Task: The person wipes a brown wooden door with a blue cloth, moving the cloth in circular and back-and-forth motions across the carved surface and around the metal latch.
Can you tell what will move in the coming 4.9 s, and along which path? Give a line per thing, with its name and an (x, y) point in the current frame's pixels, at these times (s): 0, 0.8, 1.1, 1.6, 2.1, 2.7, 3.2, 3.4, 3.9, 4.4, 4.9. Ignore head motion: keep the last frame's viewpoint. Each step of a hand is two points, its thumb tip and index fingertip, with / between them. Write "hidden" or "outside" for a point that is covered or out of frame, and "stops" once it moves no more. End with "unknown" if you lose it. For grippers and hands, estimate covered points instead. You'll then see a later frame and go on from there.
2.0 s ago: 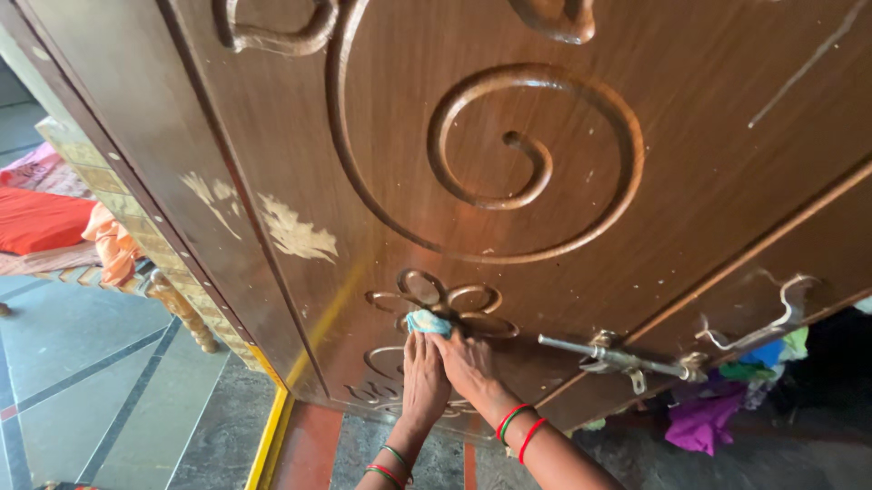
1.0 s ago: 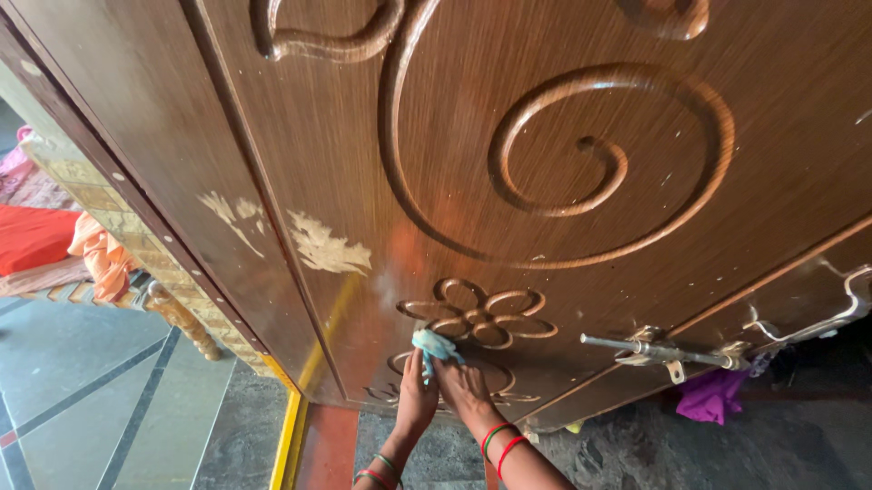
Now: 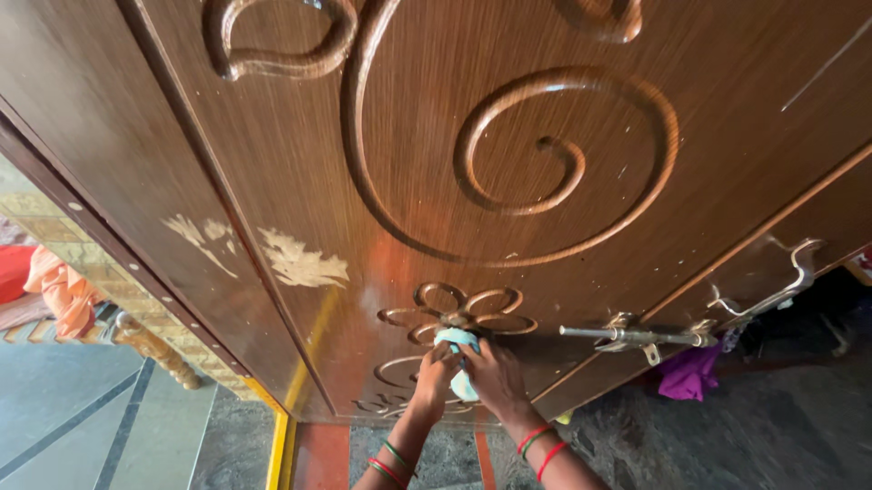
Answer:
light blue cloth: (459, 347) (458, 331) (453, 330) (426, 313) (433, 316) (412, 315) (452, 317) (453, 314) (457, 323) (486, 313) (502, 296)
left hand: (454, 358)/(460, 348) (453, 338)/(455, 331) (446, 339)/(445, 327) (404, 322)/(403, 313) (410, 331)/(402, 312) (402, 338)/(388, 316) (434, 347)/(435, 321) (436, 336)/(435, 312) (437, 343)/(442, 326) (460, 352)/(465, 338) (474, 335)/(481, 312)
right hand: (465, 358)/(460, 346) (461, 346)/(460, 331) (447, 359)/(450, 333) (412, 347)/(407, 312) (422, 342)/(419, 315) (420, 339)/(417, 313) (443, 339)/(457, 309) (449, 338)/(458, 309) (461, 348)/(463, 320) (469, 335)/(471, 313) (496, 327)/(510, 301)

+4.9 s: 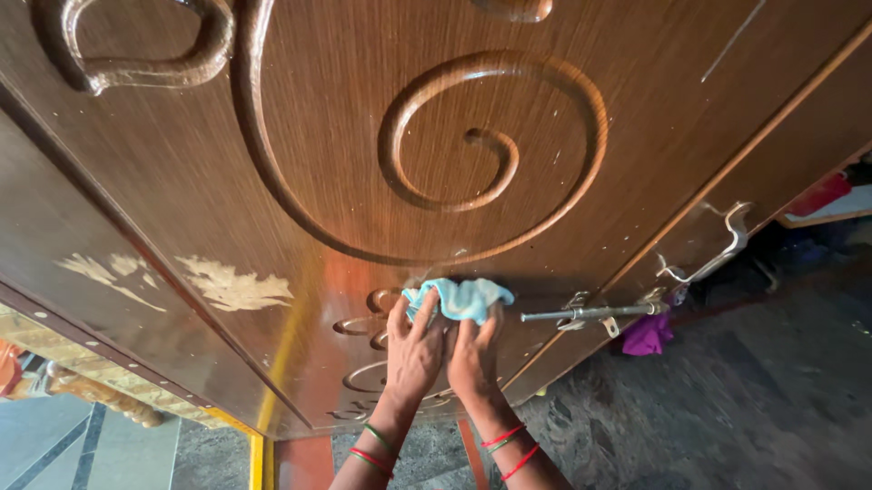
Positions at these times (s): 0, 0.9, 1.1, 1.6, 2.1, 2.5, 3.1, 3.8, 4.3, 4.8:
light blue cloth: (459, 298) (469, 312) (475, 312) (503, 318) (552, 298) (583, 256) (547, 291) (579, 262) (587, 277) (570, 295)
left hand: (437, 340)/(440, 316) (446, 344)/(458, 321) (459, 343)/(464, 316) (502, 348)/(501, 320) (540, 329)/(538, 303) (563, 294)/(565, 268) (523, 318)/(543, 289) (544, 294)/(571, 265) (551, 302)/(578, 274) (535, 331)/(558, 304)
right hand: (457, 330)/(467, 302) (469, 335)/(471, 308) (490, 334)/(494, 309) (516, 340)/(516, 316) (559, 319)/(566, 299) (587, 286)/(600, 265) (545, 310)/(559, 299) (571, 283)/(593, 271) (578, 293)/(597, 284) (567, 315)/(580, 301)

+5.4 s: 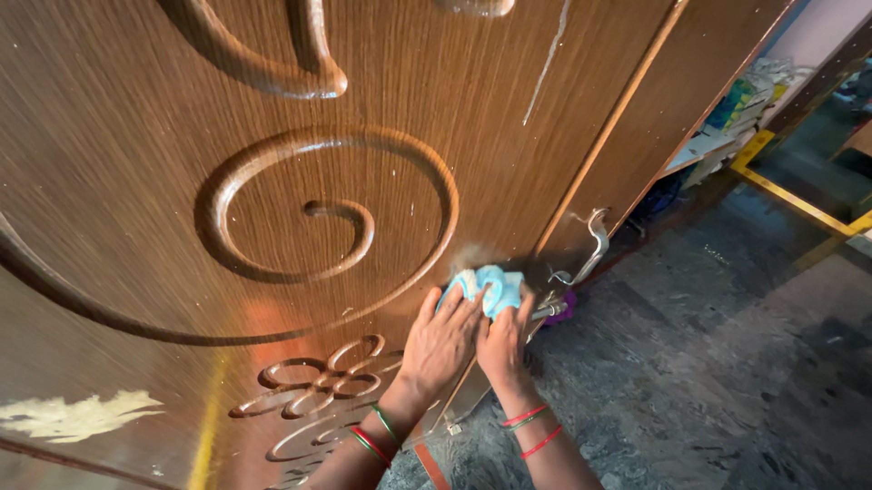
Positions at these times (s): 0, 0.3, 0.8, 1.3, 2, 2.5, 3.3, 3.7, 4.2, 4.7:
light blue cloth: (486, 287) (506, 290) (528, 255) (518, 255) (484, 237) (464, 295) (442, 299) (423, 276) (390, 269) (394, 323)
left hand: (474, 331)/(480, 304) (469, 354)/(481, 324) (472, 347)/(470, 335) (473, 353)/(473, 337) (477, 348)/(479, 323) (510, 370)/(493, 319) (442, 311)/(452, 273) (422, 295)/(430, 254) (386, 291)/(388, 250) (395, 335)/(405, 297)
right hand: (485, 314)/(499, 297) (503, 297)/(529, 278) (514, 263)/(540, 242) (503, 264)/(528, 235) (477, 246)/(483, 225) (473, 326)/(467, 296) (459, 336)/(461, 324) (446, 332)/(451, 329) stops

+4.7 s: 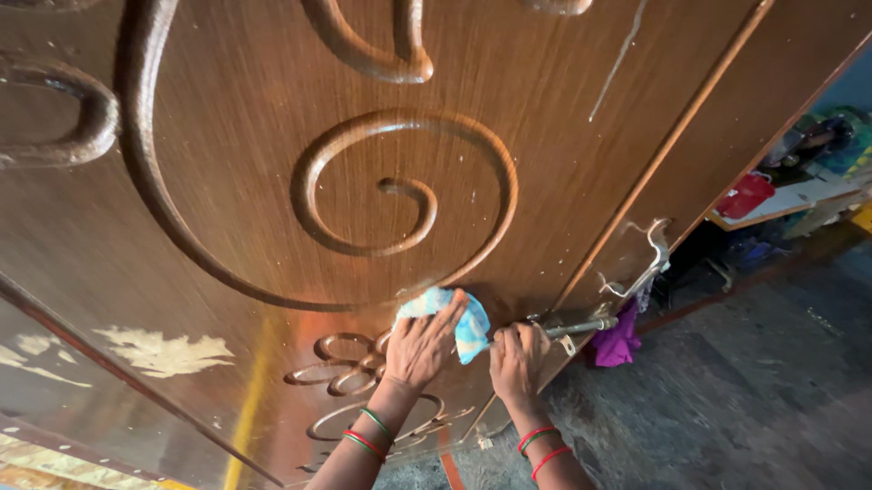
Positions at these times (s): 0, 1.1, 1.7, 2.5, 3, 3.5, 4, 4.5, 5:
light blue cloth: (450, 316) (403, 338) (378, 317) (424, 246) (345, 237) (319, 213) (311, 155) (245, 249) (362, 277)
left hand: (448, 327)/(463, 291) (419, 361)/(418, 323) (394, 339)/(401, 300) (378, 312)/(392, 292) (291, 269)/(244, 218) (270, 301)/(218, 248) (280, 311)/(222, 256) (339, 362)/(301, 311) (392, 310)/(353, 264)
right hand: (495, 336)/(498, 332) (443, 350)/(431, 333) (405, 330)/(412, 303) (395, 268)/(446, 221) (332, 247)/(335, 197) (301, 228)/(309, 175) (274, 170)/(291, 92) (235, 292)/(198, 254) (369, 306)/(357, 270)

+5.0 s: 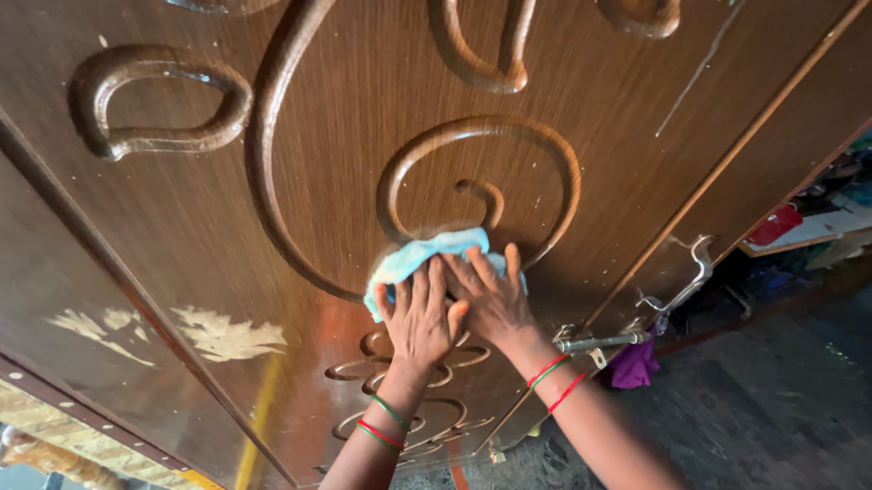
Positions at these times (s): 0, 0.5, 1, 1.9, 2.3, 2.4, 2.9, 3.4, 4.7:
light blue cloth: (436, 265) (474, 138) (441, 246) (523, 233) (479, 281) (471, 281) (394, 273) (288, 92) (439, 296)
left hand: (465, 299)/(428, 253) (532, 205)/(507, 133) (475, 291)/(453, 240) (548, 284)/(543, 233) (515, 311)/(488, 277) (505, 314)/(474, 279) (414, 294)/(391, 263) (347, 155)/(305, 80) (467, 325)/(450, 297)
right hand: (437, 295)/(432, 259) (487, 187)/(510, 131) (440, 281)/(457, 242) (509, 264)/(542, 223) (495, 304)/(504, 270) (488, 307)/(490, 275) (414, 299)/(408, 273) (332, 157)/(329, 100) (446, 314)/(460, 283)

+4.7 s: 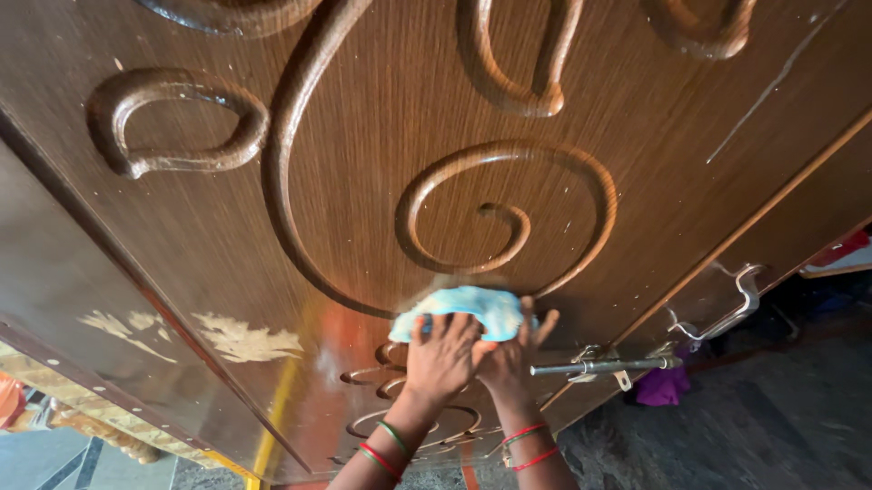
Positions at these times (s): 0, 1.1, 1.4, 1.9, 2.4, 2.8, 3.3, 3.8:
light blue cloth: (463, 313) (536, 356) (536, 341) (495, 338) (489, 349) (540, 352) (513, 402) (520, 406)
left hand: (491, 345)/(475, 313) (539, 399)/(542, 357) (541, 372)/(550, 337) (491, 363)/(513, 330) (470, 381)/(494, 343) (512, 442)/(531, 430) (483, 349)/(495, 327) (508, 380)/(520, 350)
right hand: (470, 333)/(487, 301) (533, 385)/(561, 355) (533, 363)/(563, 339) (512, 353)/(526, 331) (489, 364)/(501, 337) (593, 352)/(573, 312) (556, 349)/(535, 326) (546, 378)/(534, 371)

